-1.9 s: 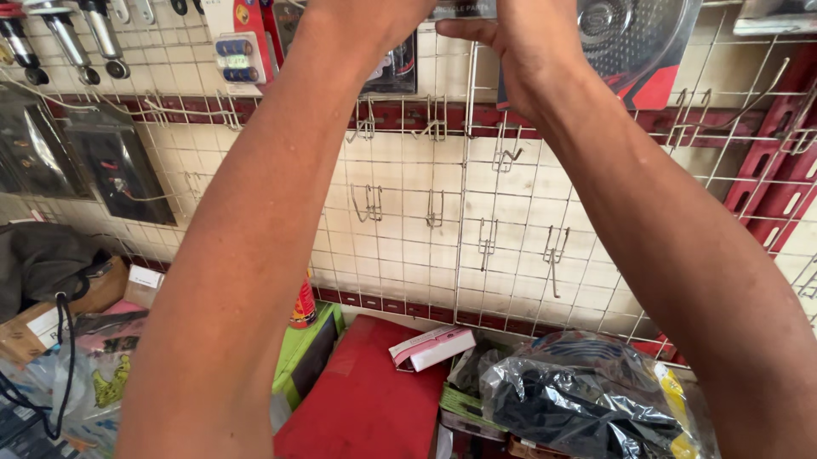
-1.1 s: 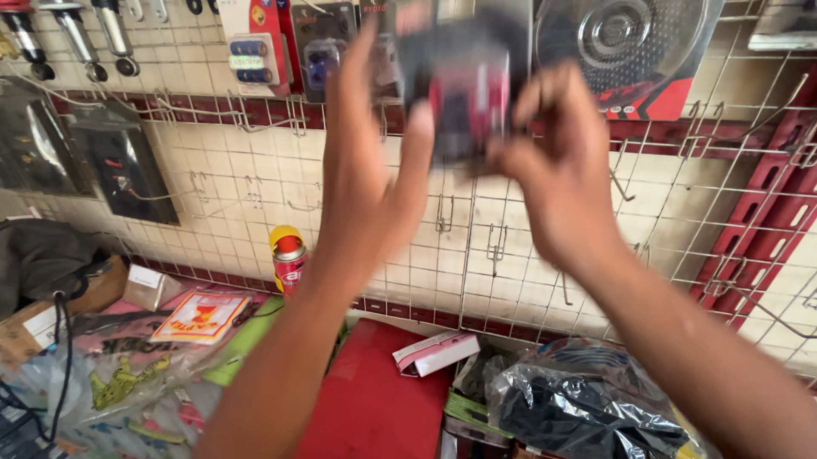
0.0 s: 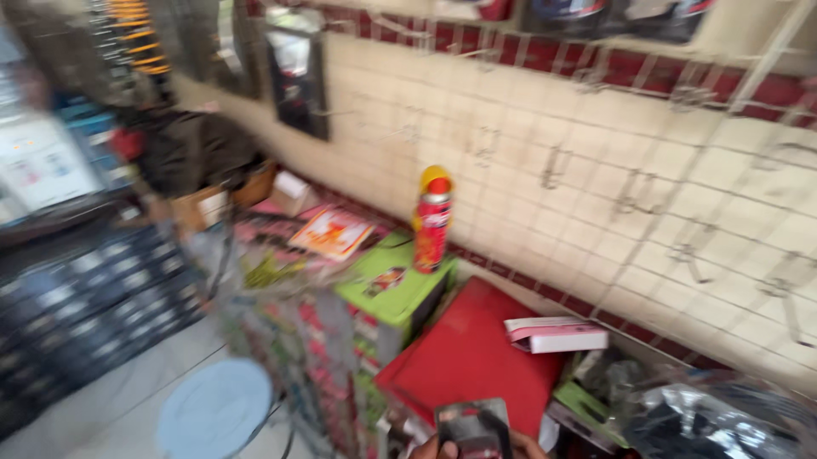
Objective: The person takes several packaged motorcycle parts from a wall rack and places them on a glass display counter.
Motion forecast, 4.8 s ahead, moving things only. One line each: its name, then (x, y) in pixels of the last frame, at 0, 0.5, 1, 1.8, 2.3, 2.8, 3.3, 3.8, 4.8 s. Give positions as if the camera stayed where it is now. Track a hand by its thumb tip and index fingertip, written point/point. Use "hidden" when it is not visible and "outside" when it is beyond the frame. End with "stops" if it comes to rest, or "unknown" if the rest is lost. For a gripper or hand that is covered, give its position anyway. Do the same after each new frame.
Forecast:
red hook in grey blister pack: (474, 433) outside outside outside hidden hidden hidden hidden hidden
left hand: (456, 439)/(458, 417) outside outside outside unknown
right hand: (496, 453)/(500, 419) outside/(515, 441) outside outside unknown

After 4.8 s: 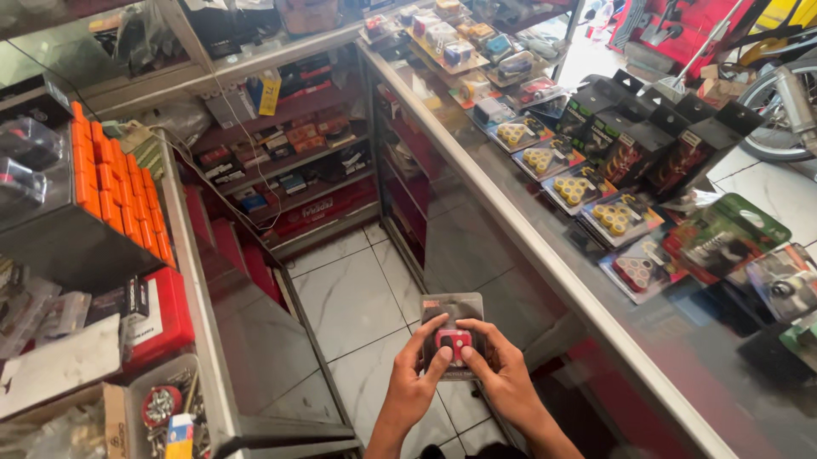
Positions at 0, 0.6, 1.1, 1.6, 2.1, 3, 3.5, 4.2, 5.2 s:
red hook in grey blister pack: (453, 337) (379, 252) (354, 170) (361, 128) (344, 90) (314, 66) (331, 42) (350, 21) outside
left hand: (450, 350)/(446, 317) (361, 278)/(372, 273) (340, 187)/(347, 192) (348, 138)/(355, 143) (328, 86)/(337, 96) (303, 63)/(311, 65) (320, 47)/(327, 51) (335, 9)/(338, 13) outside
right hand: (464, 351)/(458, 326) (389, 256)/(382, 239) (363, 168)/(361, 151) (374, 125)/(378, 104) (357, 94)/(350, 93) (319, 69)/(318, 66) (330, 42)/(333, 36) (354, 31)/(359, 28) outside

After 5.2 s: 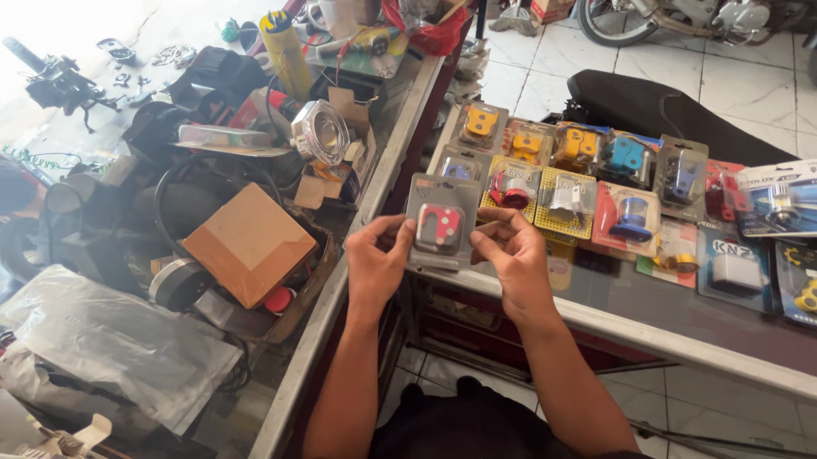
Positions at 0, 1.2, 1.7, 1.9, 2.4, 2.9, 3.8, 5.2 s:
left hand: (411, 221)/(409, 218) (405, 213)/(409, 213) (409, 211)/(413, 208) (412, 209)/(413, 202) (410, 212)/(412, 204) (410, 218)/(404, 204) (423, 270)/(411, 256) outside
right hand: (474, 236)/(478, 214) (453, 268)/(469, 223) (449, 266)/(468, 220) (448, 266)/(471, 220) (449, 265)/(471, 220) (457, 266)/(477, 225) (525, 317)/(532, 289) outside

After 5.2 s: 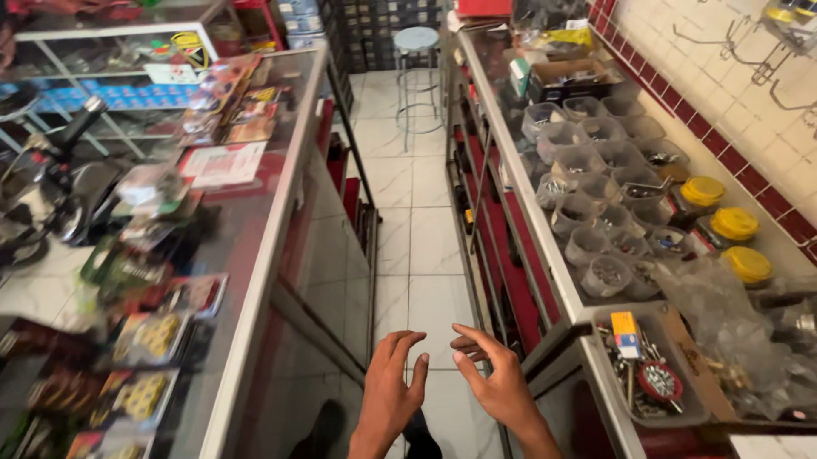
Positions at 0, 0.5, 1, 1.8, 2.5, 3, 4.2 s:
left hand: (424, 355)/(421, 333) (397, 249)/(394, 232) (385, 210)/(383, 198) (422, 96)/(424, 85) (421, 80)/(421, 70) (411, 59)/(412, 49) outside
right hand: (455, 353)/(454, 323) (426, 256)/(427, 236) (410, 205)/(412, 194) (437, 109)/(440, 98) (436, 68)/(439, 62) (425, 43)/(429, 36) outside

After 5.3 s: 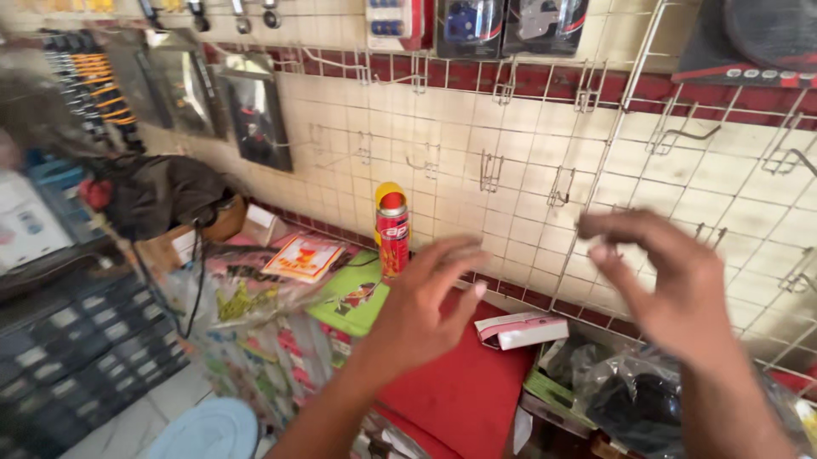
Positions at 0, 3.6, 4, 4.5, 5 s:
silver hook in dark blister pack: (545, 22) hidden (554, 138) (463, 298) (472, 424)

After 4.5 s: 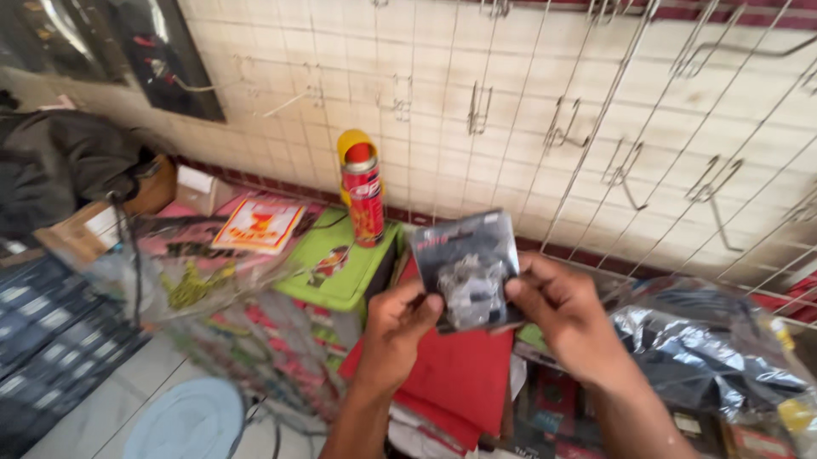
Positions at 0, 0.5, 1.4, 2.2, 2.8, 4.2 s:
silver hook in dark blister pack: (468, 275) (478, 403) outside outside hidden hidden
left hand: (440, 297)/(444, 305) (454, 409)/(431, 360) outside unknown
right hand: (511, 285)/(492, 279) (513, 405)/(490, 390) outside outside unknown

